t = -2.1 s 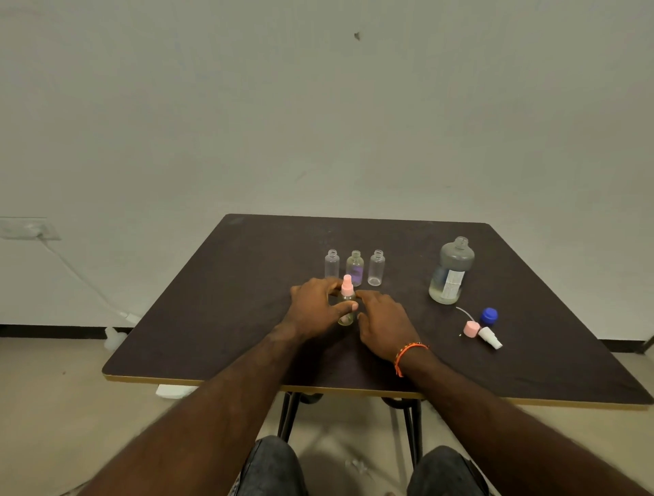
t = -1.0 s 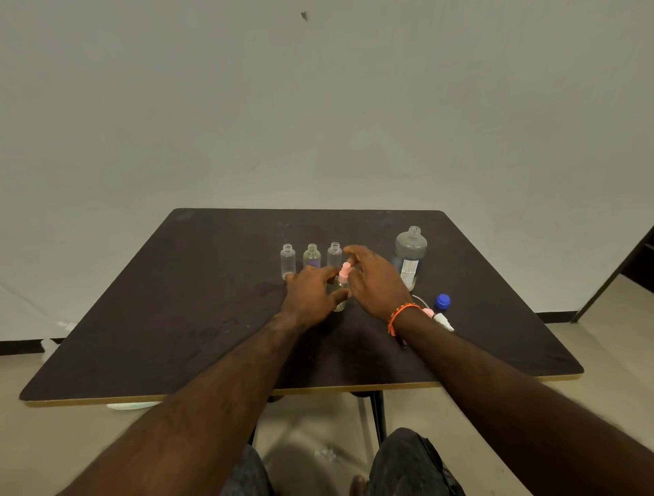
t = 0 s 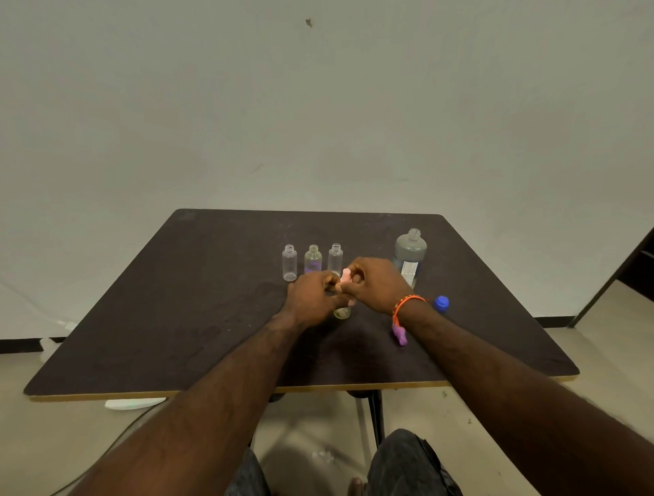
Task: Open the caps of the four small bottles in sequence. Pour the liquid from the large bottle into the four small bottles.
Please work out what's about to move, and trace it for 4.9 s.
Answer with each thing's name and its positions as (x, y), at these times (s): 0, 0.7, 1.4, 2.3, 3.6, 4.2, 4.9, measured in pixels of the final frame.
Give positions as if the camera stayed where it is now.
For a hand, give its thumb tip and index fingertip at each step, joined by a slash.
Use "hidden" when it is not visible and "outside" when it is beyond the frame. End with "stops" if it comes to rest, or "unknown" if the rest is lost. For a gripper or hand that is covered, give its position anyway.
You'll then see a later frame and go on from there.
pink spray cap: (345, 276) (345, 275) (349, 265) hidden (371, 309) stops
small yellowish bottle: (342, 304) (341, 304) (341, 302) (294, 294) (300, 289) stops
large clear labeled bottle: (409, 259) (409, 259) (409, 259) (409, 259) (409, 259) (408, 259) (397, 252)
left hand: (352, 301)/(339, 295) (348, 303)/(341, 293) (349, 303)/(341, 293) (301, 291)/(289, 276) (315, 283)/(289, 253) (406, 283)/(388, 238) (375, 272)/(372, 225)
right hand: (340, 284)/(347, 278) (339, 280)/(347, 273) (351, 270)/(340, 269) (361, 305)/(369, 291) (403, 262)/(429, 238) (398, 269)/(422, 237) (378, 252)/(401, 231)

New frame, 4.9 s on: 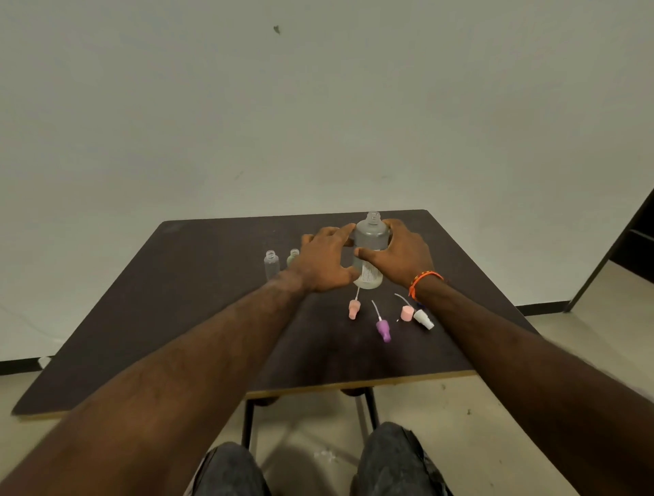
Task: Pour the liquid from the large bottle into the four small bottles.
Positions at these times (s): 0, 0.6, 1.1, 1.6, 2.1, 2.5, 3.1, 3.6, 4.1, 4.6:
small yellowish bottle: (284, 293) (284, 293) (284, 293) (281, 299) (257, 305) stops
large clear labeled bottle: (370, 252) (325, 300) (321, 292) (317, 292) (298, 293) (279, 281) stops
left hand: (352, 272)/(348, 225) (303, 315)/(307, 266) (294, 299)/(272, 267) (285, 297)/(278, 286) (261, 303)/(253, 287) (261, 305)/(256, 292) stops
right hand: (354, 252)/(376, 230) (310, 301)/(334, 270) (310, 297)/(332, 265) (307, 297)/(329, 266) (288, 302)/(307, 267) (281, 299)/(283, 258) (286, 302)/(278, 261) stops

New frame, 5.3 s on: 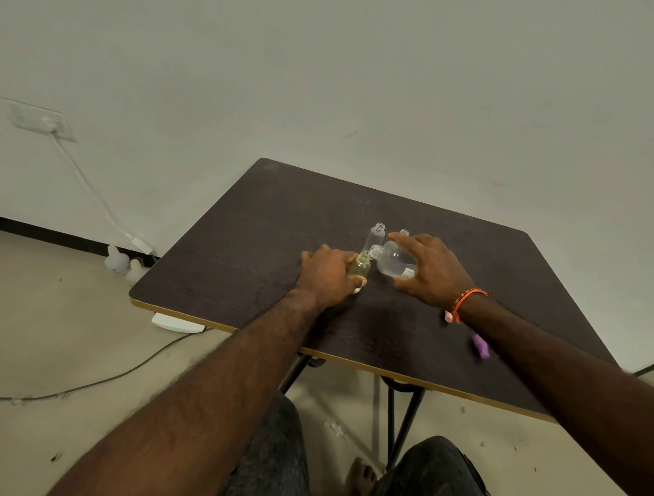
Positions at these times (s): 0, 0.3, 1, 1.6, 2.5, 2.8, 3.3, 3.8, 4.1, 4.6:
large clear labeled bottle: (396, 260) (397, 260) (396, 259) (397, 260) (397, 258) (397, 257) (396, 259) (409, 267) (414, 271) (414, 274)
right hand: (394, 281)/(394, 233) (396, 280)/(393, 233) (396, 281)/(394, 233) (398, 282)/(394, 233) (399, 281)/(394, 233) (398, 280)/(394, 232) (396, 282)/(394, 235) (395, 279)/(412, 241) (401, 276)/(426, 241) (403, 277)/(433, 247)

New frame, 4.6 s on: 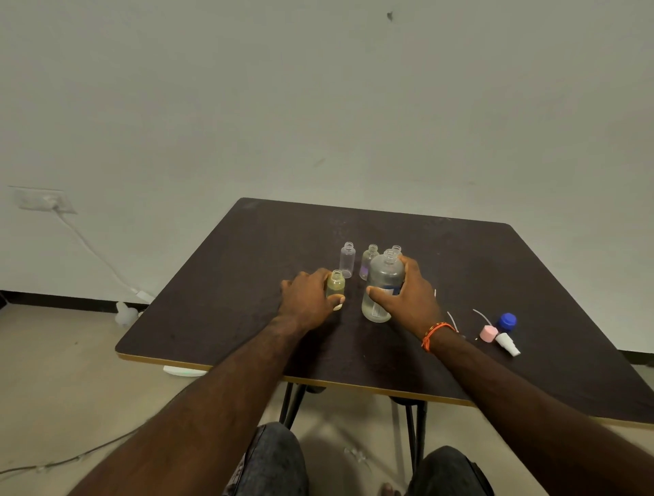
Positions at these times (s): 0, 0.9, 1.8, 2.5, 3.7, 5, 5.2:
small yellowish bottle: (335, 290) (301, 267) (298, 263) stops
small clear bottle: (346, 260) (346, 260) (346, 260) (349, 282) (342, 296) stops
left hand: (343, 292)/(331, 274) (307, 268)/(296, 254) (354, 271)/(333, 242) (356, 288)/(344, 276) (349, 305)/(340, 282) stops
right hand: (369, 292)/(396, 257) (395, 307)/(406, 265) (387, 305)/(403, 257) (372, 297)/(394, 258) (376, 305)/(363, 262) (385, 302)/(368, 261) (385, 301)/(368, 260)

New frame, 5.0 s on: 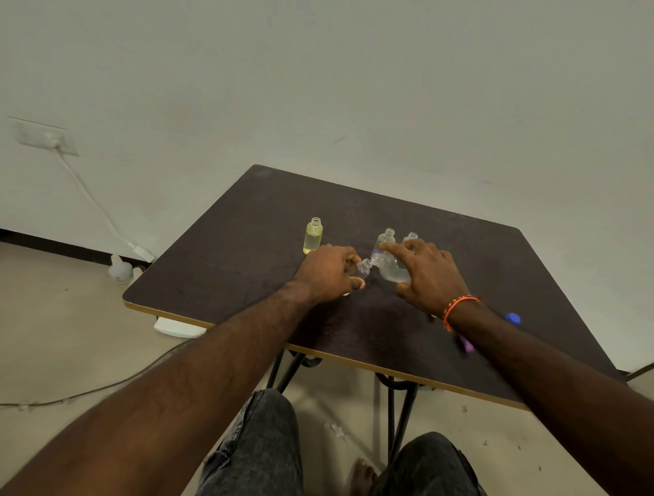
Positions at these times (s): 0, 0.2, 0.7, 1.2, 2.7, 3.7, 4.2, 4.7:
large clear labeled bottle: (394, 267) (395, 266) (395, 265) (394, 265) (393, 266) (401, 266) (400, 264) (408, 268)
small clear bottle: (358, 274) (358, 274) (358, 274) (358, 274) (356, 274) (354, 270) (356, 246) (357, 239)
left hand: (364, 284)/(357, 263) (364, 283)/(357, 263) (363, 283)/(357, 263) (364, 283)/(357, 263) (362, 283)/(356, 264) (361, 278)/(353, 258) (361, 252)/(351, 232) (361, 246)/(349, 219)
right hand: (398, 286)/(387, 243) (399, 285)/(387, 242) (398, 284)/(386, 242) (399, 284)/(386, 242) (395, 287)/(385, 243) (390, 275)/(403, 233) (389, 269)/(405, 229) (398, 273)/(419, 233)

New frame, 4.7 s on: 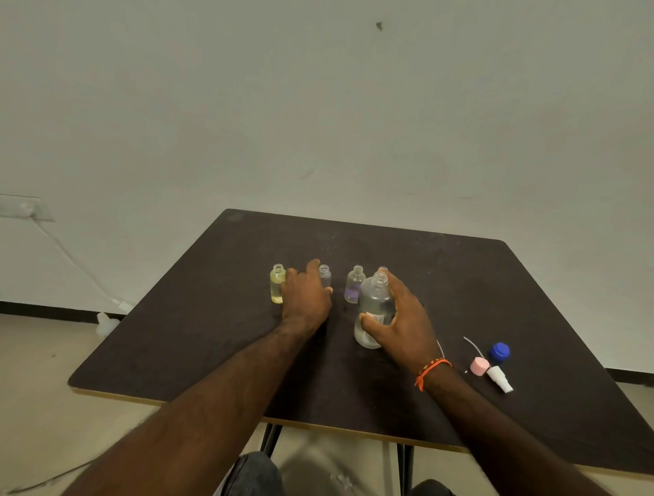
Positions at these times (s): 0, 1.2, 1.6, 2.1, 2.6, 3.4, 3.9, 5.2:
large clear labeled bottle: (374, 310) (409, 313) (404, 329) (369, 326) (365, 309) (367, 312) (375, 311) (377, 312)
small clear bottle: hidden (385, 292) (366, 331) (330, 335) (323, 330) (328, 330) (336, 327) (335, 328)
left hand: (329, 287)/(314, 260) (386, 284)/(380, 279) (372, 320)/(364, 311) (336, 336)/(331, 318) (333, 330)/(327, 313) (337, 324)/(335, 304) (344, 326)/(336, 312) (344, 326)/(340, 302)
right hand: (363, 318)/(382, 271) (399, 319)/(418, 281) (390, 334)/(408, 292) (353, 339)/(366, 291) (363, 326)/(355, 277) (368, 329)/(356, 278) (377, 330)/(364, 279) (381, 331)/(365, 281)

